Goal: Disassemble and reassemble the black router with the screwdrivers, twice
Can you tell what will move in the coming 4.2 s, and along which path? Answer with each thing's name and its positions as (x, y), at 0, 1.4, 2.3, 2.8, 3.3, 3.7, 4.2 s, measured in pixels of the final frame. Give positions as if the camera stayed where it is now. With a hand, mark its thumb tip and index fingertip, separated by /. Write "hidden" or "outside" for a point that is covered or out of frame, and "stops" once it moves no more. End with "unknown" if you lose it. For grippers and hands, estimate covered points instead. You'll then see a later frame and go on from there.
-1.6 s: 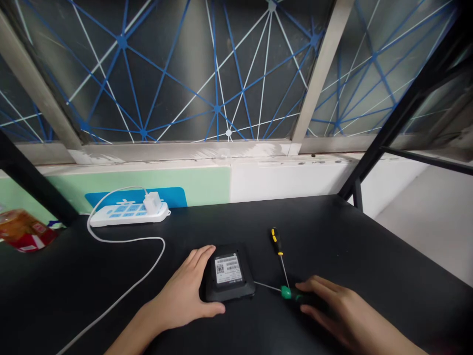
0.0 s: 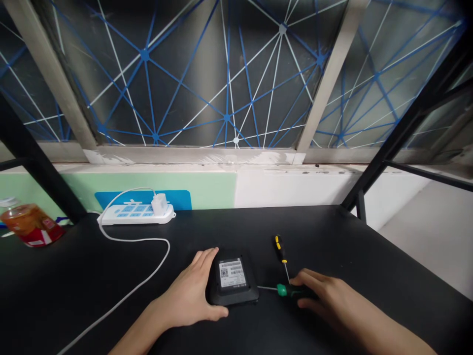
green-handled screwdriver: (284, 290) (317, 261) stops
left hand: (219, 313)/(219, 250) (220, 314)/(218, 247) (224, 316)/(219, 246) (223, 316)/(221, 250) (222, 319)/(219, 249) (220, 319)/(220, 250) (221, 325)/(219, 247)
right hand: (300, 297)/(291, 294) (320, 272)/(326, 272) (235, 252)/(239, 251) (222, 239)/(239, 252) (232, 259)/(234, 252) (246, 318)/(232, 254) (247, 314)/(233, 248)

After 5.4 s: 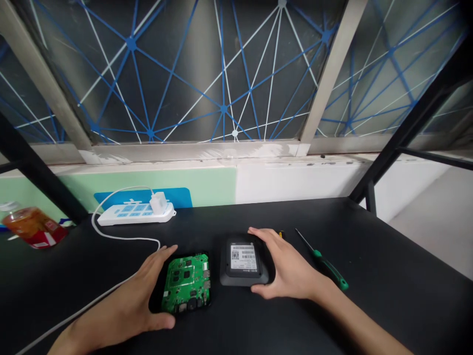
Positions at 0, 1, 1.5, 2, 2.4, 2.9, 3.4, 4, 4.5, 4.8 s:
black router bottom cover with label and metal plate: (243, 260) (247, 260) (245, 257) (244, 255) (244, 252) (243, 250) (243, 248) (244, 247) (244, 248) (241, 263)
left hand: (168, 313)/(176, 248) (243, 290)/(250, 231) (251, 289)/(249, 228) (250, 289)/(238, 226) (247, 283)/(236, 224) (244, 272)/(232, 222) (242, 267)/(231, 223) (239, 266)/(230, 226) (238, 272)/(232, 225) (233, 292)/(240, 232)
right hand: (258, 287)/(249, 229) (255, 298)/(255, 223) (252, 304)/(257, 220) (249, 301)/(251, 225) (249, 294)/(252, 223) (250, 285)/(254, 223) (251, 280)/(256, 221) (252, 274)/(256, 219) (253, 278)/(254, 220) (257, 302)/(247, 229)

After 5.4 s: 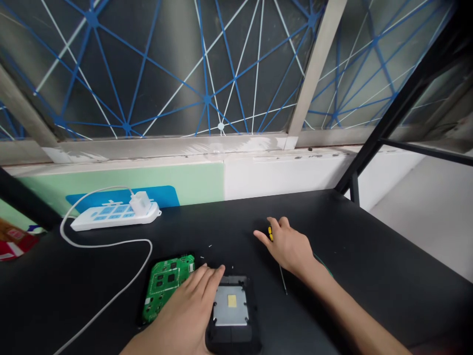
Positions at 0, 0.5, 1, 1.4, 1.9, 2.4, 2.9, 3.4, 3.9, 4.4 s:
yellow and black screwdriver: (274, 245) (269, 240) (251, 248) (246, 249) (244, 250) (238, 250) (239, 250) (233, 252) (234, 261) (239, 256)
black router bottom cover with label and metal plate: (232, 312) (227, 281) (236, 296) stops
left hand: outside/(224, 270) (229, 325)/(217, 255) (237, 344)/(225, 264) (238, 346)/(226, 264) stops
right hand: (257, 230)/(270, 221) (264, 228)/(262, 217) (256, 244)/(268, 222) (253, 246)/(267, 225) (252, 249)/(263, 229) (256, 252)/(257, 234) (251, 249)/(257, 232) (255, 251)/(248, 235) (241, 264)/(248, 243) (261, 257)/(254, 235)

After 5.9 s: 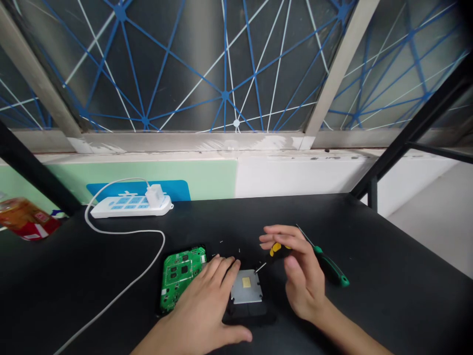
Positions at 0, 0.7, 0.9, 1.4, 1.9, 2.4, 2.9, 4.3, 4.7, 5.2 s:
yellow and black screwdriver: (272, 253) (272, 254) (274, 257) (274, 257) (274, 258) (271, 253) (271, 253) (261, 240) (261, 240) (279, 255)
right hand: (288, 258)/(275, 240) (284, 254)/(277, 237) (286, 262)/(277, 240) (275, 261)/(277, 241) (275, 256)/(277, 247) (283, 253)/(278, 240) (289, 250)/(278, 235) (275, 237)/(280, 229) (275, 235)/(281, 227) (278, 241)/(280, 225)

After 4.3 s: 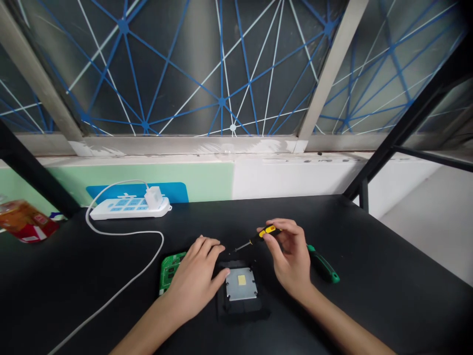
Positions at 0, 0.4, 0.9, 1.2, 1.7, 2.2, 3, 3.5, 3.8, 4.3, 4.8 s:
yellow and black screwdriver: (256, 239) (256, 238) (272, 252) (267, 255) (266, 255) (265, 256) (264, 258) (266, 267) (267, 273) stops
left hand: (226, 266)/(227, 251) (227, 251)/(229, 254) (227, 270)/(229, 261) (230, 283)/(235, 268) (236, 338)/(239, 266) stops
right hand: (268, 236)/(273, 228) (268, 234)/(274, 226) (272, 239)/(273, 224) (268, 245)/(271, 228) (267, 248)/(273, 232) (267, 249)/(272, 233) (273, 252)/(269, 237) (261, 267)/(269, 250) (269, 268)/(270, 257) (268, 268)/(263, 254) (277, 267)/(268, 255)

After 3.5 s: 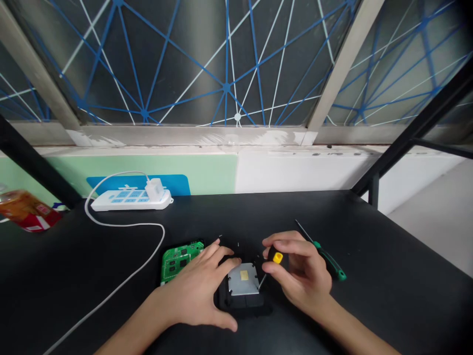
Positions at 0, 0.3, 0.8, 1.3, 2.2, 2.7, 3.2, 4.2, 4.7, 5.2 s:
right hand: (265, 264)/(275, 247) (274, 265)/(276, 255) (273, 266)/(269, 251) (283, 265)/(275, 253) (289, 267)/(276, 249) (297, 272)/(276, 257) (292, 274)/(277, 254) (273, 270)/(274, 252) (274, 262)/(274, 248) (290, 261)/(277, 243)

